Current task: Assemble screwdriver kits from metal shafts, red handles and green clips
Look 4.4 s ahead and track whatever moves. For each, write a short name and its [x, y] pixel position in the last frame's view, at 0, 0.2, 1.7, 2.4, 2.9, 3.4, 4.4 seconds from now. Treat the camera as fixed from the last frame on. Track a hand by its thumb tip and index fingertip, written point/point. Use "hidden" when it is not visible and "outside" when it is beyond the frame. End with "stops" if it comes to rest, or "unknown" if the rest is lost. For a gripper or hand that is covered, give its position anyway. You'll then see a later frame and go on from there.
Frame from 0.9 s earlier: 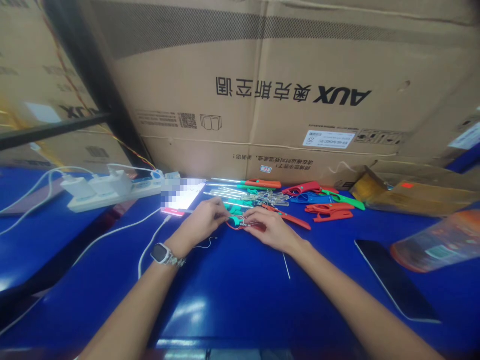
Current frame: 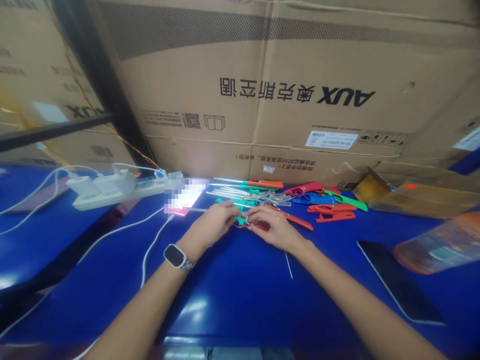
red handle with metal shaft and green clip: [247, 222] [247, 222] [253, 221] [243, 219] [246, 216] [245, 216] [240, 208]
left hand: [234, 217]/[241, 222] [237, 215]/[239, 222] [251, 201]/[250, 201] [249, 200]/[247, 201] [253, 202]/[250, 209] [258, 219]/[256, 213] [253, 212]/[253, 207]
right hand: [250, 227]/[246, 225] [250, 227]/[247, 226] [253, 204]/[257, 210] [246, 184]/[248, 191] [254, 195]/[259, 202] [253, 197]/[257, 209] [251, 206]/[246, 200]

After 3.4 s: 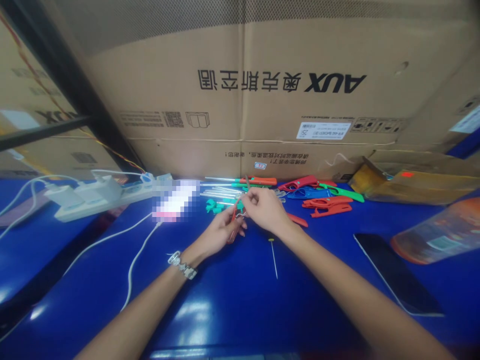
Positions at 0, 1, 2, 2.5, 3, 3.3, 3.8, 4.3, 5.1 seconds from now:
red handle with metal shaft and green clip: [236, 217] [230, 209] [226, 215] [233, 202] [233, 198] [235, 194] [236, 194] [240, 206] [229, 210]
left hand: [249, 219]/[247, 212] [243, 212]/[244, 207] [232, 210]/[228, 209] [239, 209]/[237, 206] [235, 205]/[237, 199] [235, 201]/[236, 198] [232, 197]/[232, 197] [241, 208]/[234, 209] [232, 200]/[230, 205]
right hand: [244, 196]/[248, 209] [242, 206]/[237, 200] [245, 206]/[235, 202] [246, 201]/[235, 196] [242, 203]/[234, 196] [240, 204]/[231, 196] [240, 198]/[244, 190] [238, 197]/[232, 192] [235, 209]/[231, 213]

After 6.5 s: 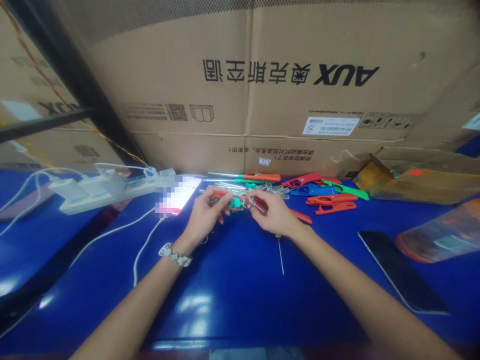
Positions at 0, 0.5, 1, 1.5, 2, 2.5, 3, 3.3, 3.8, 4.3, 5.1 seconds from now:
red handle with metal shaft and green clip: [241, 202] [235, 200] [231, 199] [234, 203] [233, 205] [236, 207] [238, 209] [238, 202] stops
left hand: [235, 194]/[230, 194] [228, 188]/[231, 194] [226, 187]/[229, 193] [226, 187]/[230, 192] [227, 186]/[234, 192] [243, 203]/[242, 202] [250, 215]/[245, 197] [248, 205]/[243, 206] [245, 206]/[241, 207] [235, 192]/[235, 204] [237, 196]/[236, 206]
right hand: [252, 209]/[244, 202] [245, 204]/[248, 200] [244, 204]/[238, 196] [240, 203]/[247, 207] [236, 209]/[245, 211] [239, 205]/[246, 213] [235, 187]/[240, 188] [249, 182]/[252, 181] [253, 180]/[251, 172] [246, 180]/[250, 172] [243, 181]/[242, 172]

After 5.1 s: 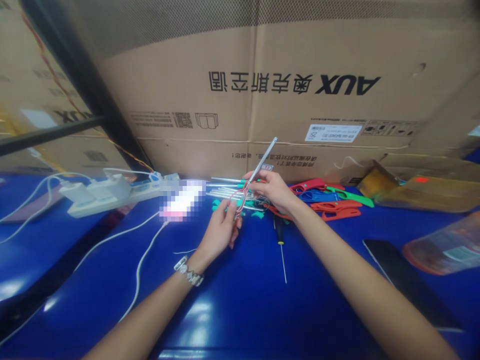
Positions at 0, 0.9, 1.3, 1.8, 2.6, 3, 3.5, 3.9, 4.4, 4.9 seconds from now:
left hand: [240, 202]/[238, 211] [244, 203]/[241, 214] [246, 205]/[243, 214] [244, 203]/[240, 214] [242, 202]/[242, 211] [243, 202]/[242, 211] [249, 210]/[233, 196] [241, 207]/[238, 209] [242, 208]/[236, 214] [250, 214]/[246, 210]
right hand: [246, 187]/[245, 178] [249, 181]/[248, 182] [249, 188]/[244, 187] [243, 185]/[245, 186] [244, 180]/[239, 183] [245, 178]/[239, 182] [243, 178]/[238, 183] [242, 177]/[238, 182] [241, 180]/[238, 184] [243, 184]/[238, 187]

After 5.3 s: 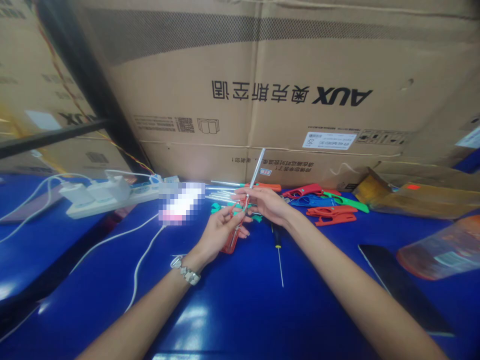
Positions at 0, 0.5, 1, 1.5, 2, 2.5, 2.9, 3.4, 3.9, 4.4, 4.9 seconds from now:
red handle with metal shaft and green clip: [237, 222] [237, 222] [239, 223] [241, 227] [247, 246] [251, 242] [252, 236] [247, 221] [246, 219] [261, 228] [263, 229]
black and yellow screwdriver: [278, 246] [278, 246] [278, 246] [278, 246] [278, 246] [278, 246] [278, 246] [278, 246] [278, 246] [278, 246] [295, 249]
left hand: [249, 213]/[247, 212] [248, 213]/[246, 212] [250, 214]/[249, 210] [251, 213]/[250, 211] [238, 201]/[238, 207] [237, 208]/[236, 211] [234, 204]/[232, 209] [234, 204]/[236, 207] [237, 208]/[237, 210] [240, 210]/[239, 214] [242, 209]/[240, 214]
right hand: [243, 190]/[235, 192] [244, 186]/[235, 191] [242, 191]/[238, 196] [244, 188]/[245, 202] [227, 218]/[242, 223] [229, 220]/[229, 223] [239, 226]/[245, 217] [242, 224]/[235, 218] [242, 225]/[235, 221] [284, 214]/[278, 208] [279, 212]/[280, 216]

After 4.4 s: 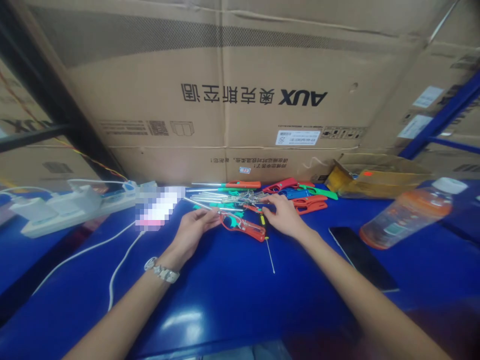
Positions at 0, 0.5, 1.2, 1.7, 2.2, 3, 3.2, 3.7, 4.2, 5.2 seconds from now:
red handle with metal shaft and green clip: [241, 224] [243, 225] [242, 225] [227, 220] [228, 221] [223, 217] [223, 215] [223, 214] [225, 214] [223, 217]
red handle half shell: hidden hidden [287, 214] [232, 215] [228, 215] [222, 212] [222, 210] [223, 209] [226, 209] [224, 214]
black and yellow screwdriver: [266, 238] [273, 239] [261, 226] stops
left hand: [220, 208]/[219, 213] [222, 208]/[221, 213] [220, 208]/[220, 213] [218, 207]/[218, 212] [215, 204]/[216, 208] [214, 204]/[214, 207] [215, 204]/[215, 207] [216, 204]/[217, 208] [220, 209]/[219, 205] [210, 198]/[215, 198]
right hand: [263, 208]/[258, 203] [258, 207]/[260, 211] [269, 194]/[272, 199] [226, 222]/[223, 213] [226, 226]/[224, 214] [224, 223]/[226, 222] [224, 222]/[227, 225] [223, 221]/[225, 224] [225, 219]/[226, 221] [219, 222]/[219, 220]

